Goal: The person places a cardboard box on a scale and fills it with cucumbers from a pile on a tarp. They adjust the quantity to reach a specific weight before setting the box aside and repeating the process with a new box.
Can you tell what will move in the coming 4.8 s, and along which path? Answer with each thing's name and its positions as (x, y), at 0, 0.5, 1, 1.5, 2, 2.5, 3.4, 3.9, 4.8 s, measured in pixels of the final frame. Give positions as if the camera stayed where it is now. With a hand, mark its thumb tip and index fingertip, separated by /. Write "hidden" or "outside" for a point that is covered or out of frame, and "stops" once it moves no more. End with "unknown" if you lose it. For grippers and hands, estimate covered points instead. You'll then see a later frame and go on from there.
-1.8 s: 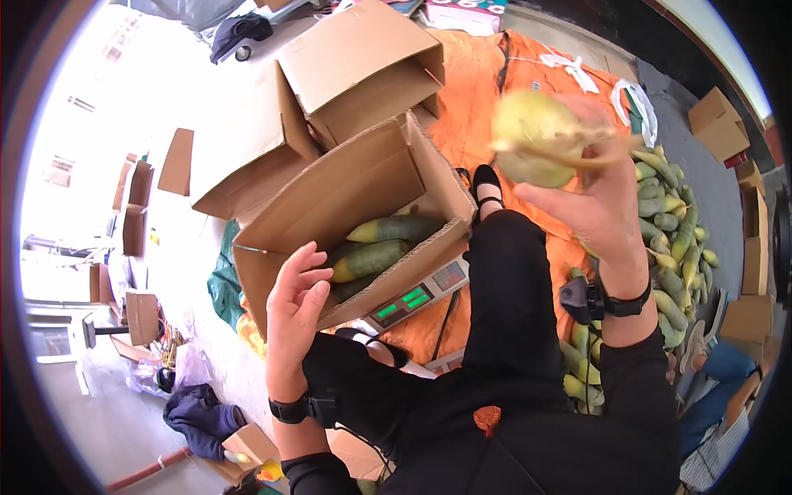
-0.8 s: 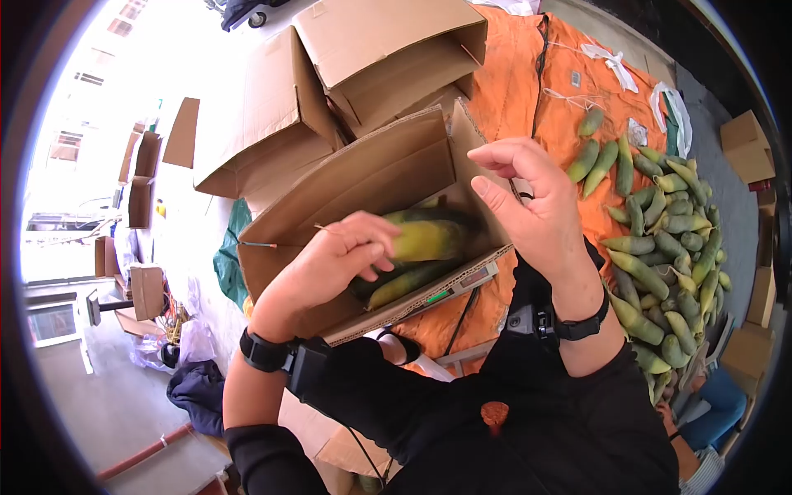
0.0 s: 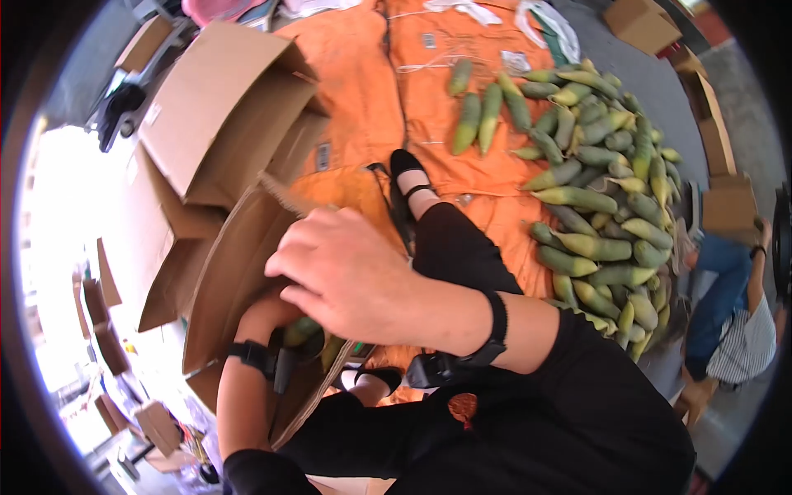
tapered yellow-green radish: (596, 247) (596, 247) (596, 247) (605, 251) (610, 257) (611, 207) (264, 359) (287, 346) (315, 330)
left hand: (319, 300)/(316, 280) (274, 365)/(263, 320) (301, 425)/(272, 405) (314, 415)/(281, 392) (315, 421)/(283, 398) (305, 435)/(279, 413) (291, 411)/(247, 368) (290, 392)/(283, 367) (266, 403)/(260, 389)
right hand: (291, 293)/(284, 273) (293, 293)/(292, 277) (492, 164)/(490, 158) (560, 247)/(559, 242) (565, 248)/(564, 244) (673, 185)/(653, 209) (320, 363)/(275, 311) (559, 227)/(557, 225) (567, 289)/(575, 269)

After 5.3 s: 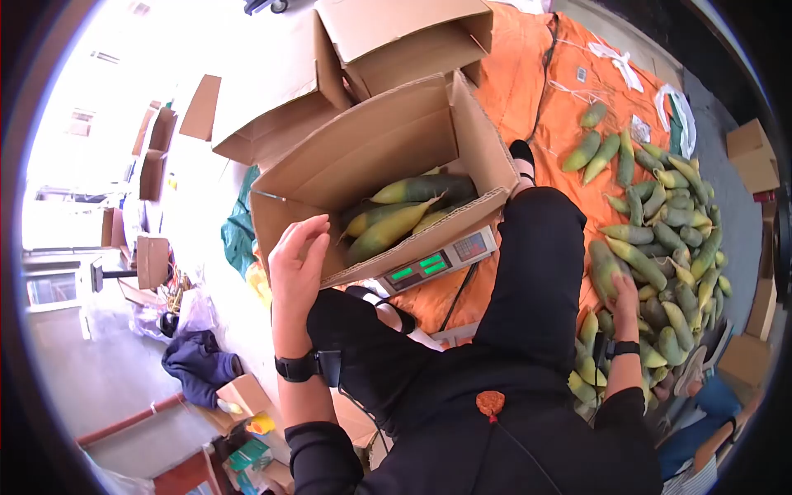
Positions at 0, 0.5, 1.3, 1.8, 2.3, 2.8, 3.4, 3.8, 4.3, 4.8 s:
green radish with yellow tip: (605, 272) (452, 153) (366, 226) (360, 200) stops
large thick green radish: hidden hidden hidden hidden hidden (675, 137) (381, 161) (389, 174) (414, 181) (414, 181)
long curved green radish: (637, 262) (637, 262) (637, 262) (637, 262) (637, 262) (637, 262) (637, 262) (637, 262) (637, 262) (621, 269)
left hand: (324, 237)/(323, 220) (333, 230)/(306, 175) (345, 254)/(340, 216) (320, 239)/(316, 215) (322, 247)/(318, 225) (336, 253)/(327, 211) (348, 232)/(329, 186) (365, 198)/(362, 174) (348, 231)/(344, 207) (357, 232)/(355, 211)
right hand: (615, 275)/(613, 271) (531, 160)/(512, 126) (597, 268)/(597, 265) (573, 363)/(587, 345) (579, 348)/(594, 330) (670, 177)/(669, 146) (413, 212)/(396, 187) (615, 231)/(612, 223) (609, 311)/(614, 304) (591, 275)/(595, 254)

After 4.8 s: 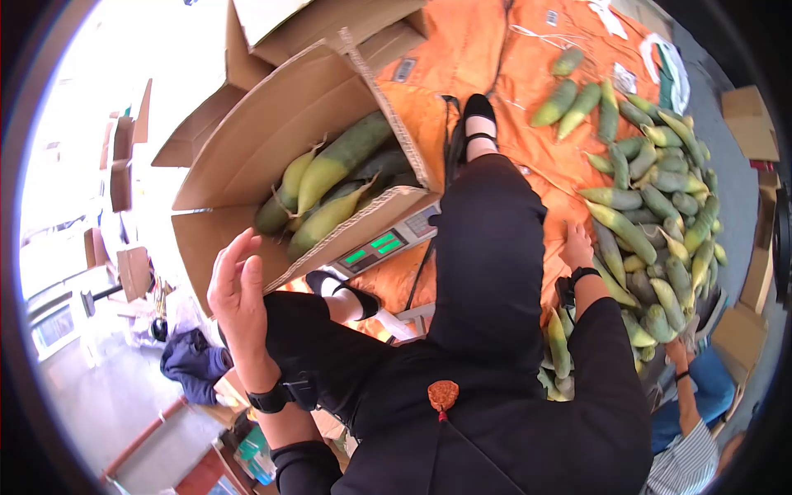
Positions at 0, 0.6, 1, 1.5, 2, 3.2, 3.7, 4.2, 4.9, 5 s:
long curved green radish: (584, 265) (578, 251) (608, 188) hidden (220, 245) (292, 261) stops
left hand: (252, 258)/(248, 234) (251, 256)/(244, 236) (250, 264)/(242, 243) (214, 282)/(150, 229) (247, 271)/(209, 217) (238, 281)/(232, 262) (241, 289)/(231, 274) (243, 305)/(234, 294) (245, 302)/(244, 287) (247, 302)/(246, 287)
right hand: (569, 244)/(573, 221) (578, 249)/(575, 231) (648, 211)/(663, 185) unknown

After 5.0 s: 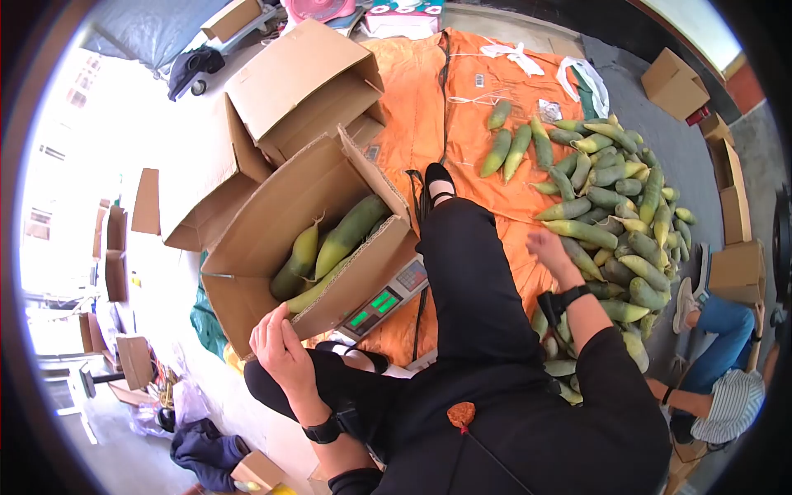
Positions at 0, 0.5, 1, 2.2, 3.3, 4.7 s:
left hand: (285, 322)/(284, 309) (302, 320)/(295, 312) (296, 309)/(292, 307) (300, 313)/(296, 309) (295, 340)/(279, 324) (382, 437)/(360, 436)
right hand: (526, 245)/(526, 238) (379, 169)/(387, 137) (368, 185)/(369, 153) (380, 192)/(366, 156) (368, 191)/(365, 154) (364, 184)/(363, 158)

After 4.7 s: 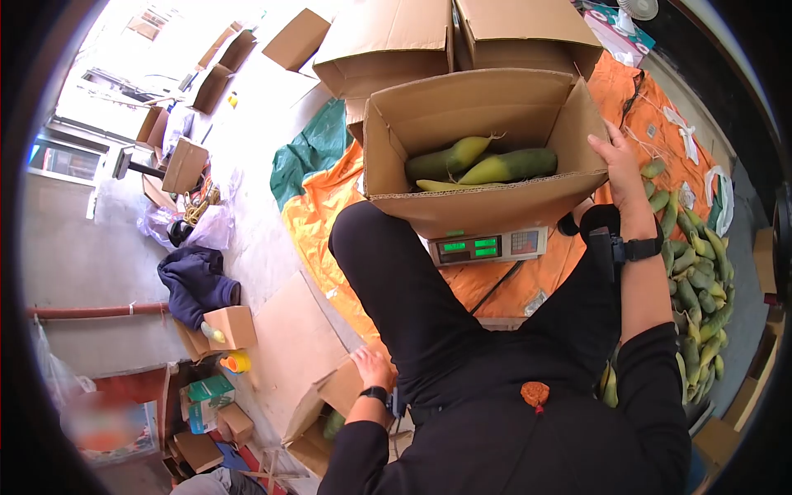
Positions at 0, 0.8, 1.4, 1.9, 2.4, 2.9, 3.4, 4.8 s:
open cardboard box: (480, 151) (523, 143) (522, 133) (492, 133) (381, 122) (263, 234) (321, 400) (370, 342)
green radish with yellow tip: (448, 158) (448, 158) (448, 158) (448, 158) (409, 146) (270, 230) (308, 379) hidden
large thick green radish: (510, 167) (510, 167) (510, 167) (510, 167) (470, 141) (309, 211) (342, 375) hidden
long curved green radish: (460, 186) (460, 186) (460, 186) (460, 186) (378, 166) (287, 259) (336, 402) hidden
open cardboard box: (337, 415) (345, 439) (363, 427) stops
left hand: (391, 367)/(372, 353) (407, 416)/(400, 408) (317, 210)/(315, 203) (378, 154)/(356, 162) (316, 155)/(311, 163) (215, 286)/(216, 292) (271, 417)/(269, 421) (349, 336)/(353, 336)
right hand: (591, 136)/(591, 117) (590, 136)/(590, 117) (589, 136)/(591, 117) (589, 133)/(603, 141) (525, 71)/(538, 83) (321, 179)/(342, 176) (339, 373)/(352, 367) (468, 185)/(473, 179)

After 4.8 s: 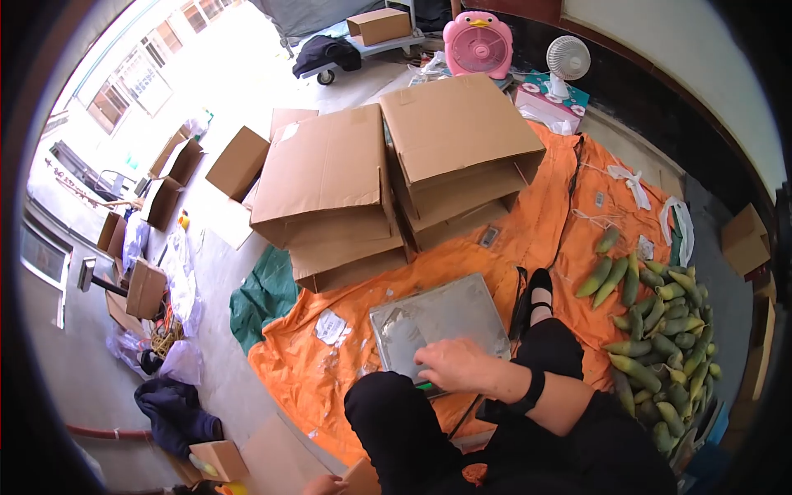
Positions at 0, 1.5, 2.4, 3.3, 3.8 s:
open cardboard box: (361, 480) outside outside hidden hidden
empty cardboard box: (324, 176) (324, 176) (324, 176) (326, 181) (279, 267)
left hand: (341, 483)/(344, 481) (392, 478)/(386, 473) (387, 465)/(380, 464) (307, 205)/(315, 204) (240, 311)/(246, 299)
right hand: (423, 375)/(427, 364) (413, 376)/(407, 365) (417, 376)/(417, 363) (436, 369)/(440, 355) (439, 370)/(440, 354)

